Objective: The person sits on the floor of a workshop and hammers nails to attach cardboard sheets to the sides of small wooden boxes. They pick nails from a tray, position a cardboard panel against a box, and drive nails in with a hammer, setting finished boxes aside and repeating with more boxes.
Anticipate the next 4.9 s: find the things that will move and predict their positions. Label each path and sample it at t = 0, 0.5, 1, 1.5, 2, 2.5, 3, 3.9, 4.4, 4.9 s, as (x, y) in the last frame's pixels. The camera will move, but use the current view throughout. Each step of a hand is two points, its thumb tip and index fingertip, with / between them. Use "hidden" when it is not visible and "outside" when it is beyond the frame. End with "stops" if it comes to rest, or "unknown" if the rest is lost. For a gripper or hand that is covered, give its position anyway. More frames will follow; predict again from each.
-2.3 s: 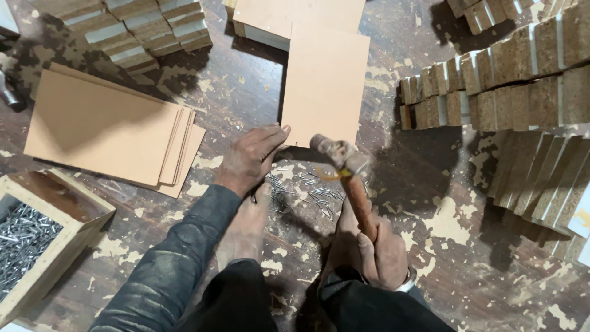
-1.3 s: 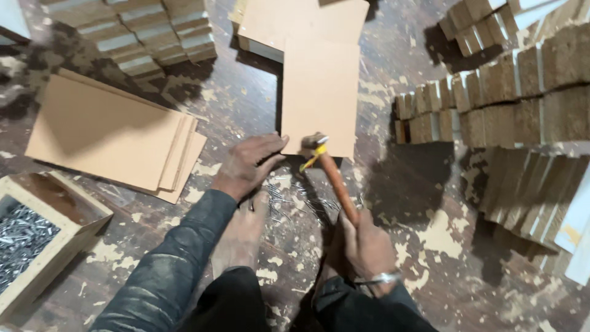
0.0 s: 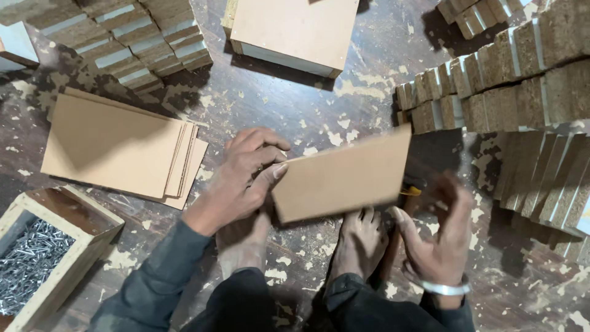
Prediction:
tan cardboard panel: (341, 175) (332, 148) (307, 131) (305, 131) (304, 131) (303, 130) (294, 116) (313, 121) stops
brown-faced particleboard block: hidden outside outside outside outside (462, 193) (343, 164) (341, 176) hidden hidden
left hand: (278, 166)/(283, 165) (291, 151)/(262, 125) (277, 162)/(291, 170) (273, 155)/(288, 162) (274, 156)/(287, 162) (274, 165)/(283, 163) (247, 145)/(261, 147) (285, 176)/(276, 154) (274, 176)/(272, 153) (271, 172)/(265, 167)
right hand: (399, 214)/(445, 181) (356, 169)/(354, 159) (519, 153)/outside (567, 135)/outside (563, 126)/outside (471, 224)/(518, 219) (353, 182)/(359, 146) (324, 178)/(345, 151) (334, 180)/(346, 174) (337, 178)/(346, 178)

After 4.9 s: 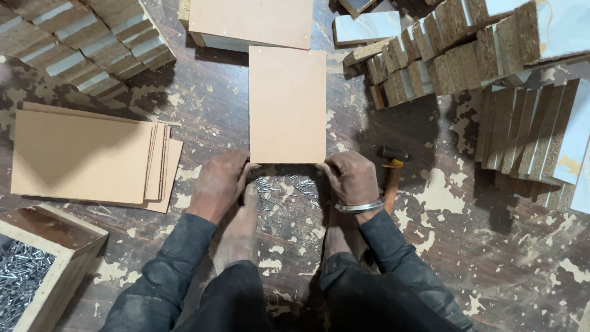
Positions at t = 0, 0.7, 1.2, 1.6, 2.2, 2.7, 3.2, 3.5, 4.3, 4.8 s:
hammer with wooden handle: (391, 192) (391, 192) (391, 192) (391, 192) (388, 199) (387, 203) (391, 213) (402, 203) (359, 207) (358, 207)
small steel nail: hidden hidden hidden hidden hidden hidden (306, 196) (311, 179) (316, 162) (317, 162)
left hand: (252, 163)/(245, 159) (239, 171)/(240, 169) (239, 168)/(239, 167) (241, 168)/(240, 169) (255, 185)/(249, 187) (291, 196)/(296, 188) (300, 198)/(306, 194) (305, 182)/(305, 182) (307, 166)/(312, 156) (306, 165)/(311, 155)
right hand: (318, 161)/(327, 160) (324, 163)/(327, 159) (325, 161)/(326, 156) (321, 161)/(327, 157) (354, 168)/(360, 163) (377, 203)/(397, 190) (386, 221)/(383, 208) (391, 243)/(391, 220) (376, 245)/(375, 238) (376, 234)/(378, 231)

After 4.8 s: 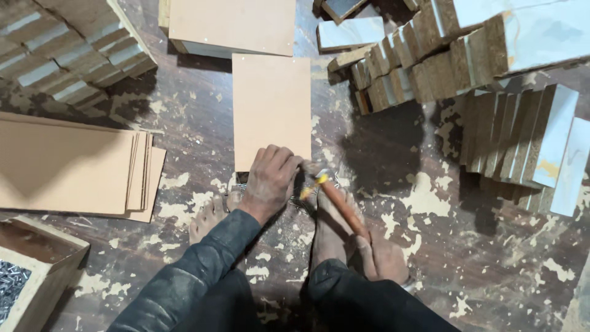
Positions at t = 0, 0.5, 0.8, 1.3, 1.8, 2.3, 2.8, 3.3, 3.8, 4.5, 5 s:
hammer with wooden handle: (345, 212) (387, 185) (387, 192) (387, 192) (387, 192) (387, 192) (394, 200) (355, 205) (357, 210) (383, 185) (386, 181)
left hand: (292, 171)/(297, 161) (263, 177)/(254, 149) (234, 176)/(242, 154) (236, 175)/(245, 156) (234, 175)/(246, 156) (233, 170)/(244, 156) (232, 168)/(242, 155) (230, 170)/(240, 156) (231, 169)/(241, 159) (235, 173)/(244, 158) (237, 173)/(244, 161)
right hand: (363, 238)/(366, 235) (367, 200)/(373, 188) (301, 165)/(308, 152) (312, 162)/(313, 165) (305, 165)/(305, 159) (313, 171)/(333, 152) (380, 229)/(377, 221) (364, 239)/(369, 239) (366, 237)/(368, 234) (375, 201)/(389, 189) (307, 165)/(305, 160)

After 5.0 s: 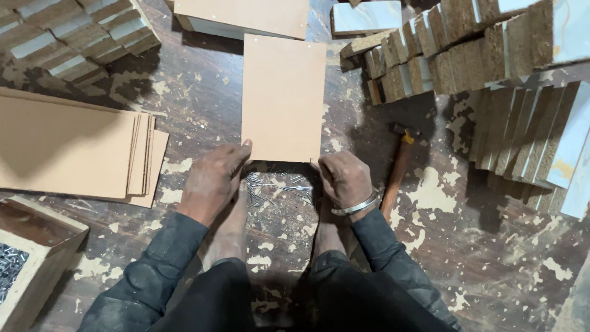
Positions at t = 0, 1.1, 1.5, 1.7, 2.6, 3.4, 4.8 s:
hammer with wooden handle: (396, 175) (407, 202) (378, 225) (382, 200) (377, 204) (400, 175) (400, 175)
left hand: (242, 161)/(250, 148) (236, 164)/(249, 143) (235, 165)/(248, 145) (236, 165)/(248, 144) (235, 159)/(249, 143) (239, 161)/(250, 146) (265, 153)/(256, 128)
right hand: (315, 155)/(314, 150) (389, 239)/(388, 234) (371, 237)/(372, 220) (382, 229)/(384, 227) (376, 235)/(380, 237) (303, 156)/(309, 150) (304, 170)/(334, 131)

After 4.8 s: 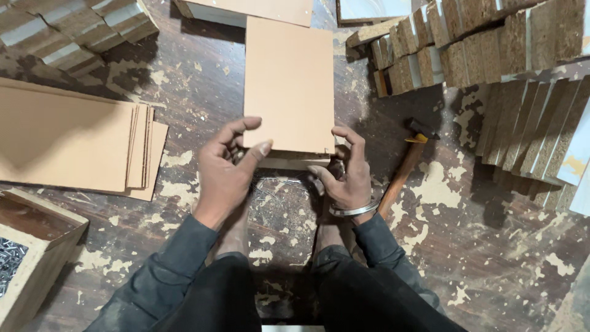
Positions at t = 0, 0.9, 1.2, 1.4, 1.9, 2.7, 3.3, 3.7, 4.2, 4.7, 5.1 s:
brown-faced particleboard block: (293, 162) (303, 164) (304, 155) (299, 153) (305, 148) hidden hidden hidden hidden hidden hidden
small steel nail: (325, 150) (331, 140) (331, 143) (333, 140) (342, 122) (313, 154) (313, 155) (315, 153) (317, 152) stops
left hand: (267, 146)/(258, 119) (258, 142)/(257, 119) (259, 143)/(259, 123) (259, 142)/(259, 122) (257, 129)/(258, 106) (251, 156)/(252, 130) (254, 156)/(254, 129) stops
right hand: (307, 163)/(338, 123) (335, 170)/(339, 158) (333, 163)/(338, 150) (325, 163)/(331, 148) (332, 152)/(338, 135) (322, 150)/(323, 134) (315, 157)/(320, 136) (315, 158)/(320, 140) (318, 156)/(328, 137) (320, 159)/(327, 145) (321, 156)/(328, 143)

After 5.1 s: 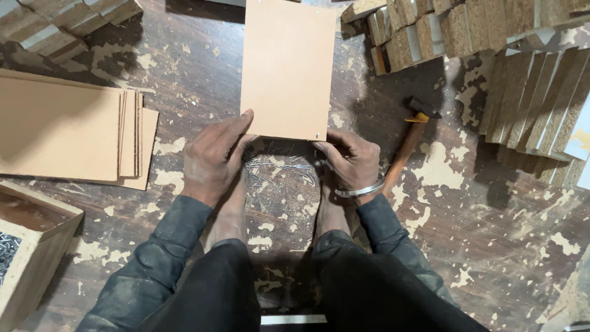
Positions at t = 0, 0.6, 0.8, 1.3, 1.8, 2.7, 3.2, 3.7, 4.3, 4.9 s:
hammer with wooden handle: (406, 148) (406, 148) (406, 148) (406, 148) (406, 148) (406, 148) (406, 148) (417, 176) (367, 168) (361, 176)
left hand: (253, 139)/(250, 115) (246, 142)/(248, 123) (245, 142)/(248, 122) (235, 146)/(248, 124) (231, 143)/(246, 125) (237, 145)/(250, 123) (237, 145)/(250, 121) (238, 143)/(252, 122) (232, 141)/(250, 121) (236, 138)/(251, 118)
right hand: (318, 139)/(325, 125) (321, 138)/(326, 130) (321, 140)/(328, 133) (322, 143)/(327, 134) (329, 143)/(328, 138) (323, 139)/(325, 134) (389, 149)/(401, 147) (407, 197)/(399, 189) (378, 210)/(385, 192) (373, 211)/(378, 193)

